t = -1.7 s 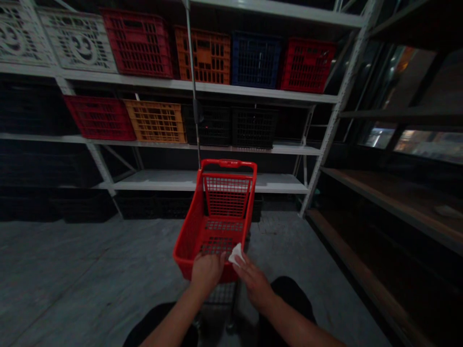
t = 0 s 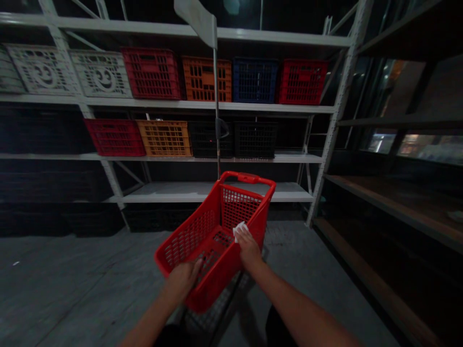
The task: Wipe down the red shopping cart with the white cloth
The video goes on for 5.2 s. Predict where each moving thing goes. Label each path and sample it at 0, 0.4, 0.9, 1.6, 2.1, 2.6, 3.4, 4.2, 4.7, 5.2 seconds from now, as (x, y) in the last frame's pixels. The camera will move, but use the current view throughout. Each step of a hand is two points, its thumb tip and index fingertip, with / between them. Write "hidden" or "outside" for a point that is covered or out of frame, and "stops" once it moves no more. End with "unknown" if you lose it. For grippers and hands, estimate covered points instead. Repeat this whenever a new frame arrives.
red shopping cart: (221, 234) (220, 233) (220, 239) (218, 241) (216, 238) (212, 238) (208, 240) (207, 236) (203, 238) (203, 239)
white cloth: (239, 229) (230, 236) (241, 228) (288, 213) (270, 223) (280, 206) (271, 236) (259, 194) (254, 188) (272, 198)
right hand: (241, 239)/(234, 229) (233, 245)/(225, 235) (243, 237)/(236, 225) (284, 230)/(284, 213) (265, 236)/(271, 222) (284, 213)/(278, 204) (273, 246)/(270, 233) (264, 199)/(258, 195) (252, 183)/(252, 184) (268, 193)/(267, 195)

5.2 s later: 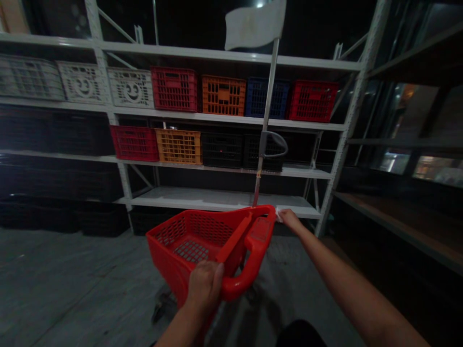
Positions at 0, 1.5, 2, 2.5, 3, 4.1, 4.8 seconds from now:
white cloth: (280, 214) (255, 235) (266, 213) (252, 229) (250, 250) (241, 258) (234, 239)
left hand: (221, 264)/(222, 281) (230, 259)/(229, 273) (224, 269)/(225, 282) (229, 259)/(231, 273) (234, 256)/(235, 268) (208, 247)/(211, 260) (183, 238)/(188, 246)
right hand: (276, 208)/(275, 210) (263, 240)/(251, 237) (266, 216)/(267, 219) (254, 223)/(256, 227) (254, 254)/(252, 254) (242, 260)/(241, 262) (233, 259)/(225, 243)

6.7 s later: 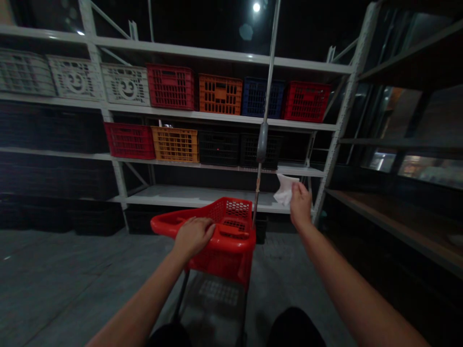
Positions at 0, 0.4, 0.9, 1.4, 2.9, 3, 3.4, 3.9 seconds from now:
red shopping cart: (217, 239) (219, 239) (218, 241) (224, 240) (230, 247) (230, 249) (232, 250) (228, 252)
white cloth: (285, 189) (250, 216) (247, 175) (236, 225) (228, 249) (231, 250) (202, 248) (245, 240)
left hand: (215, 225)/(215, 225) (209, 225)/(210, 224) (205, 223)/(208, 223) (193, 217)/(199, 213) (204, 248)/(186, 253) (200, 249)/(182, 254) (197, 249)/(180, 254) (189, 258)/(172, 259)
right hand: (293, 183)/(285, 186) (247, 218)/(245, 213) (241, 167)/(245, 164) (233, 222)/(232, 220) (242, 258)/(231, 241) (244, 260)/(234, 242) (203, 257)/(199, 236) (248, 241)/(235, 233)

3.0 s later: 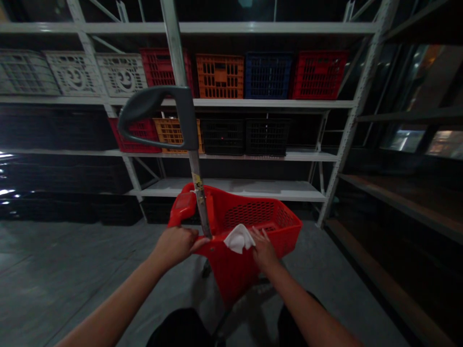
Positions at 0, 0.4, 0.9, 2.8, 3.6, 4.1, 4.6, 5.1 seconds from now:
white cloth: (239, 238) (210, 237) (254, 228) (205, 213) (260, 239) (226, 237) (267, 236) (246, 239)
left hand: (208, 238)/(192, 243) (205, 239)/(190, 243) (197, 247)/(183, 248) (189, 238)/(178, 244) (194, 226)/(182, 233) stops
right hand: (253, 248)/(242, 231) (212, 246)/(207, 226) (257, 230)/(243, 221) (202, 214)/(198, 215) (267, 248)/(257, 233) (236, 247)/(224, 232) (272, 246)/(263, 231) (257, 248)/(245, 233)

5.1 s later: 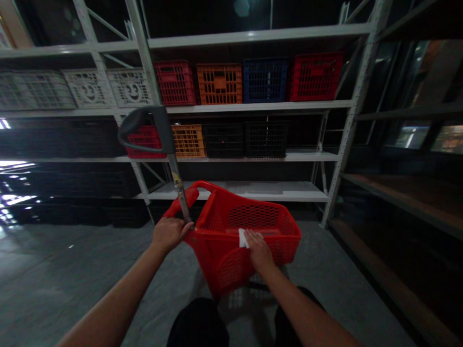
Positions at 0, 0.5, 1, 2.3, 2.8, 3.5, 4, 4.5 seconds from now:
white cloth: (245, 238) (290, 234) (236, 257) hidden hidden (224, 310) (226, 308) (234, 279)
left hand: (192, 224)/(183, 230) (193, 223)/(183, 229) (191, 223)/(185, 214) unknown
right hand: (255, 247)/(243, 232) (297, 241)/(290, 228) (248, 268)/(234, 250) (237, 207)/(241, 210) unknown

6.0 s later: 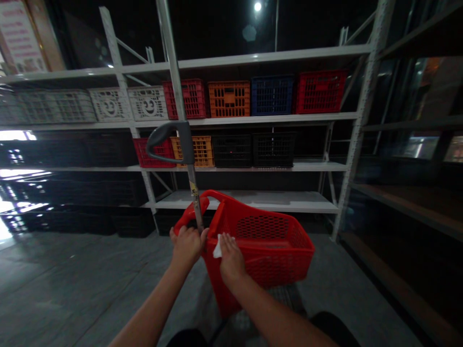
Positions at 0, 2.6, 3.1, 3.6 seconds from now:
red shopping cart: (250, 247) (229, 240) stops
white cloth: (218, 247) (259, 278) (248, 278) (257, 276)
left hand: (207, 230)/(199, 236) (237, 262)/(219, 256) stops
right hand: (229, 251)/(221, 236) (263, 293)/(253, 280) (253, 291)/(243, 285) (262, 281)/(254, 272)

